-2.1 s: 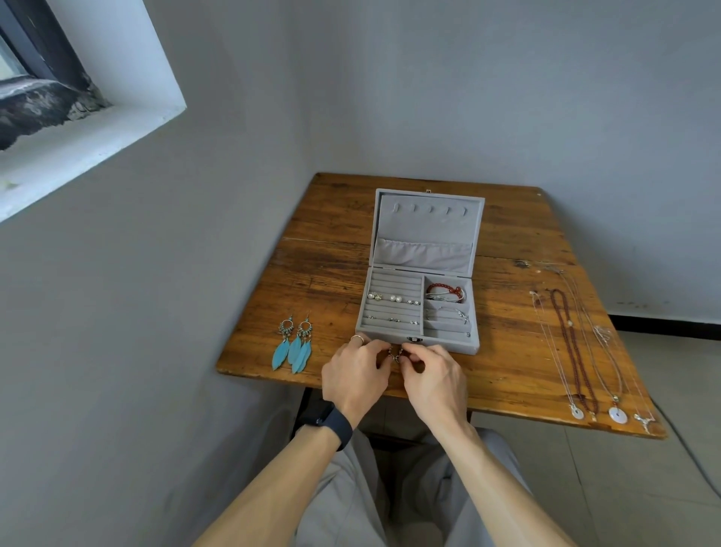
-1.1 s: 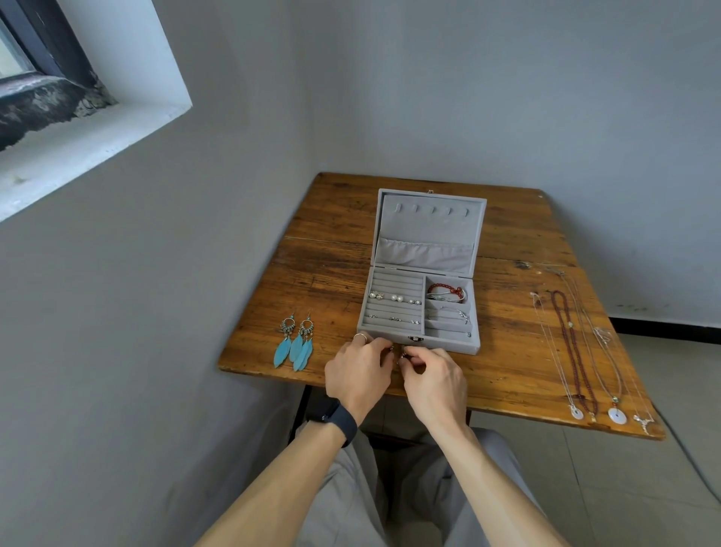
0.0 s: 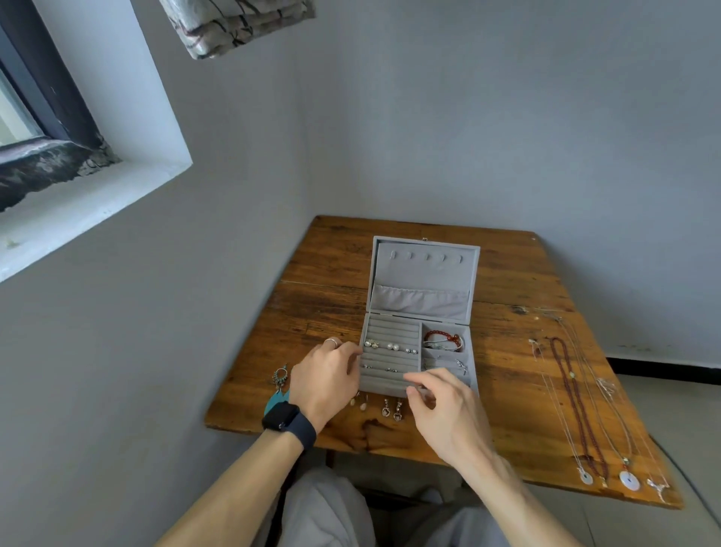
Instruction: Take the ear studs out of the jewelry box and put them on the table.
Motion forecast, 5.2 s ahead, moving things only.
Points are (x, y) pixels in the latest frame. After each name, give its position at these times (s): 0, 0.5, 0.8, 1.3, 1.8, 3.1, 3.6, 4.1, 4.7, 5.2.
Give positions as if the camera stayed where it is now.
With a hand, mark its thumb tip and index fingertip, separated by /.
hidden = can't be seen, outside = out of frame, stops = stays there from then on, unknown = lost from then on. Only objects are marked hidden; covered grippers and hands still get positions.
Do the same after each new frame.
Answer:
ornate pearl ear stud: (368, 343) (372, 338) (374, 335) (385, 364) (423, 409) stops
ornate pearl ear stud: (375, 345) (378, 339) (379, 336) (418, 369) (429, 414) stops
white pearl ear stud: (397, 347) (397, 347) (397, 347) (397, 347) (397, 347) (397, 347) (397, 347) (397, 347) (397, 347) (438, 354)
left hand: (358, 354)/(362, 344) (369, 332)/(375, 321) (370, 330)/(374, 326) (382, 363)/(380, 361) (420, 396)/(416, 393) (417, 402)/(416, 397) (422, 402)/(420, 393) (382, 359)/(386, 350) (390, 341)/(389, 330) (387, 344)/(387, 335)
right hand: (409, 388)/(404, 374) (381, 336)/(381, 327) (379, 338)/(377, 335) (422, 373)/(421, 370) (435, 412)/(431, 406) (433, 418)/(437, 400) (434, 420)/(437, 400) (446, 432)/(444, 413) (405, 344)/(404, 330) (437, 361)/(436, 352)

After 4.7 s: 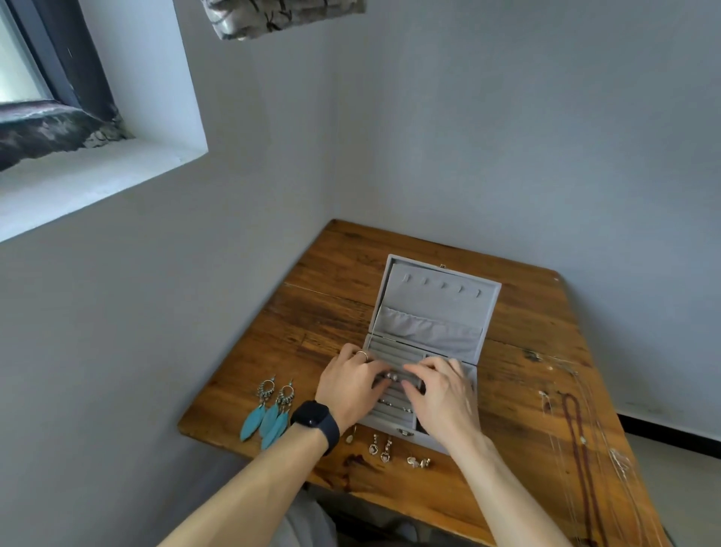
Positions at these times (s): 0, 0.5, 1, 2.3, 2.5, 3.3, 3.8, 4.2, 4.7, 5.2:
white pearl ear stud: (390, 376) (386, 377) (443, 474) (451, 477) stops
white pearl ear stud: (397, 378) (439, 399) (459, 484) (459, 477) stops
small bead ear stud: (406, 381) (406, 381) (406, 381) (406, 381) (406, 381) (407, 379) (403, 382) (348, 411) (333, 455) (332, 462)
small bead ear stud: (412, 383) (412, 383) (412, 383) (412, 383) (412, 383) (413, 381) (415, 383) (398, 430) (339, 457) (337, 465)
left hand: (388, 373)/(389, 360) (385, 378)/(386, 367) (445, 474)/(442, 462) (439, 484)/(440, 462) (421, 469)/(423, 446) (407, 373)/(407, 373) (404, 372)/(402, 372) (346, 412)/(347, 403) (329, 455)/(332, 445) (328, 462)/(332, 448)
right hand: (404, 379)/(405, 363) (437, 407)/(438, 396) (462, 494)/(464, 486) (462, 495)/(466, 476) (465, 494)/(463, 477) (415, 381)/(412, 375) (420, 381)/(414, 376) (399, 439)/(398, 432) (342, 462)/(341, 454) (340, 470)/(340, 459)

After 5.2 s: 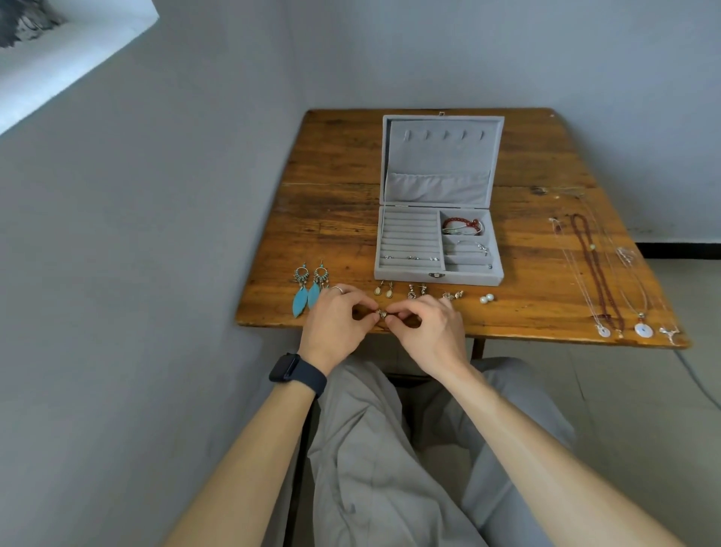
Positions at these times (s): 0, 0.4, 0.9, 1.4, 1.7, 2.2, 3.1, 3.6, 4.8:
tiny silver ear stud: hidden hidden (391, 258) (392, 258) (392, 258) (393, 257) (453, 317) (453, 313) (421, 317)
tiny silver ear stud: hidden hidden (400, 258) hidden hidden hidden (391, 253) (413, 302) (416, 315)
left hand: (377, 313)/(376, 303) (375, 313)/(375, 306) (376, 314)/(377, 304) (375, 278)/(377, 263) (387, 259)/(382, 232) (387, 258)/(382, 231) (387, 250)/(390, 255) (408, 304)/(408, 300) (412, 316)/(410, 308)
right hand: (389, 316)/(386, 309) (384, 317)/(386, 307) (387, 317)/(388, 310) (406, 275)/(405, 268) (393, 251)/(393, 244) (391, 254)/(393, 248) (453, 316)/(455, 316) (456, 315)/(458, 317) (424, 318)/(425, 312)

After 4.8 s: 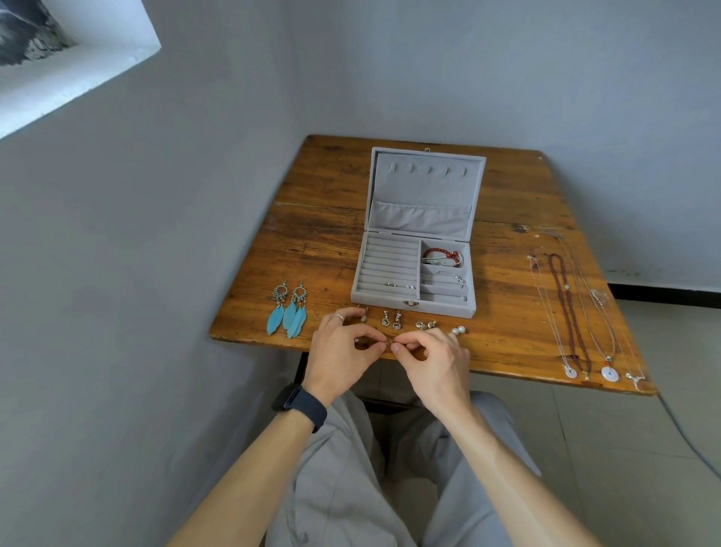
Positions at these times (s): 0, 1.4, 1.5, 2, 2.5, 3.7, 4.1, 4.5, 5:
tiny crystal ear stud: (390, 284) (391, 284) (391, 284) (405, 286) (437, 346) (428, 357) (430, 348) stops
tiny crystal ear stud: (397, 285) hidden hidden hidden (387, 282) (424, 357) (424, 345) stops
left hand: (383, 342)/(383, 334) (372, 280)/(367, 254) (372, 280)/(368, 255) (371, 279)/(368, 257) (374, 276)/(387, 278) (418, 360)/(415, 356) (416, 346)/(414, 344) (417, 345)/(415, 344) (383, 284)/(378, 261)
right hand: (395, 345)/(397, 340) (393, 283)/(391, 274) (391, 283)/(389, 276) (406, 285)/(406, 284) (438, 346)/(439, 348) (432, 362)/(431, 360) (431, 353)/(430, 343) (431, 352)/(427, 344) (444, 332)/(439, 324)

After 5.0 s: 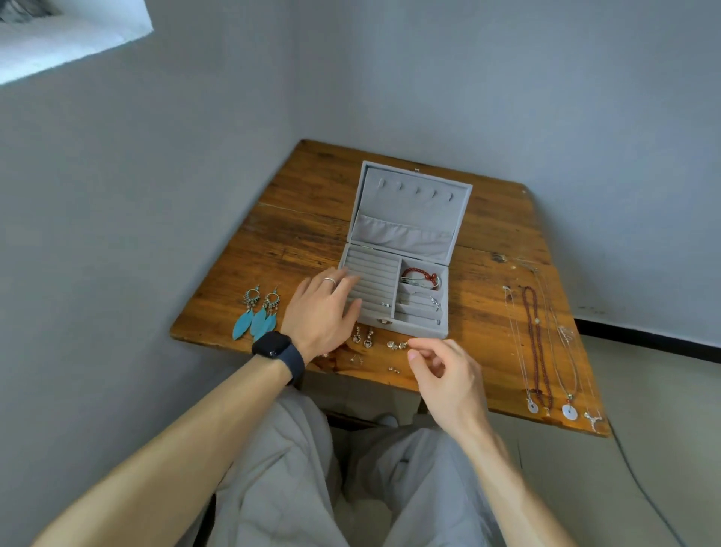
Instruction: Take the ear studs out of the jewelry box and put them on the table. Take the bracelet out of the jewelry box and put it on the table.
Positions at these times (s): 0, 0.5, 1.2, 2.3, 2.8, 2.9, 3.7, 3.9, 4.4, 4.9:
small silver ear stud: (389, 305) (387, 302) (417, 330) (446, 373) (430, 373) stops
small silver ear stud: (384, 303) hidden hidden (407, 318) (425, 373) stops
silver bangle bracelet: (420, 282) (420, 282) (420, 282) (420, 282) (420, 282) (420, 282) (420, 282) (420, 282) (420, 282) (406, 275)
left hand: (358, 299)/(356, 274) (364, 295)/(367, 270) (362, 294)/(366, 269) (406, 314)/(404, 312) (425, 368)/(422, 369) (424, 367)/(422, 368) (426, 367)/(423, 362) (422, 348)/(420, 339) (397, 285)/(394, 261) (396, 283)/(394, 258)
right hand: (414, 353)/(409, 345) (387, 299)/(386, 292) (419, 328)/(417, 327) (451, 376)/(448, 376) (431, 374)/(433, 369) (430, 373)/(433, 368) (431, 377)/(434, 367) (439, 378)/(438, 366) (431, 279)/(431, 274) (407, 272)/(406, 277)

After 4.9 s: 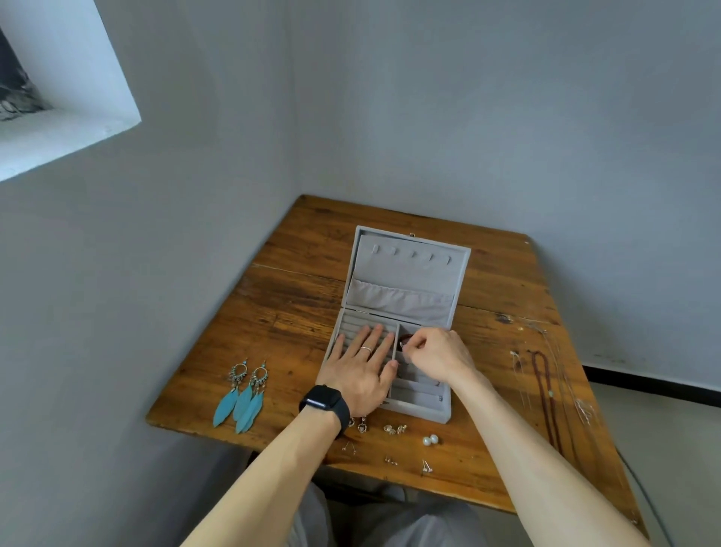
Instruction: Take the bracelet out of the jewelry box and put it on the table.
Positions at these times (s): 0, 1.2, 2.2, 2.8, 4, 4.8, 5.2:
red bracelet: hidden (434, 340) (483, 360) stops
silver bangle bracelet: (404, 344) (510, 477) (534, 458) (482, 353) (491, 368) (481, 392) hidden
left hand: (392, 357)/(390, 327) (436, 317)/(430, 315) (476, 333)/(478, 324) (393, 348)/(391, 328) stops
right hand: (404, 342)/(404, 347) (518, 473)/(513, 472) (547, 450)/(541, 451) (501, 337)/(496, 339) (493, 348)/(489, 350) (492, 375)/(498, 369) (417, 358)/(420, 347)

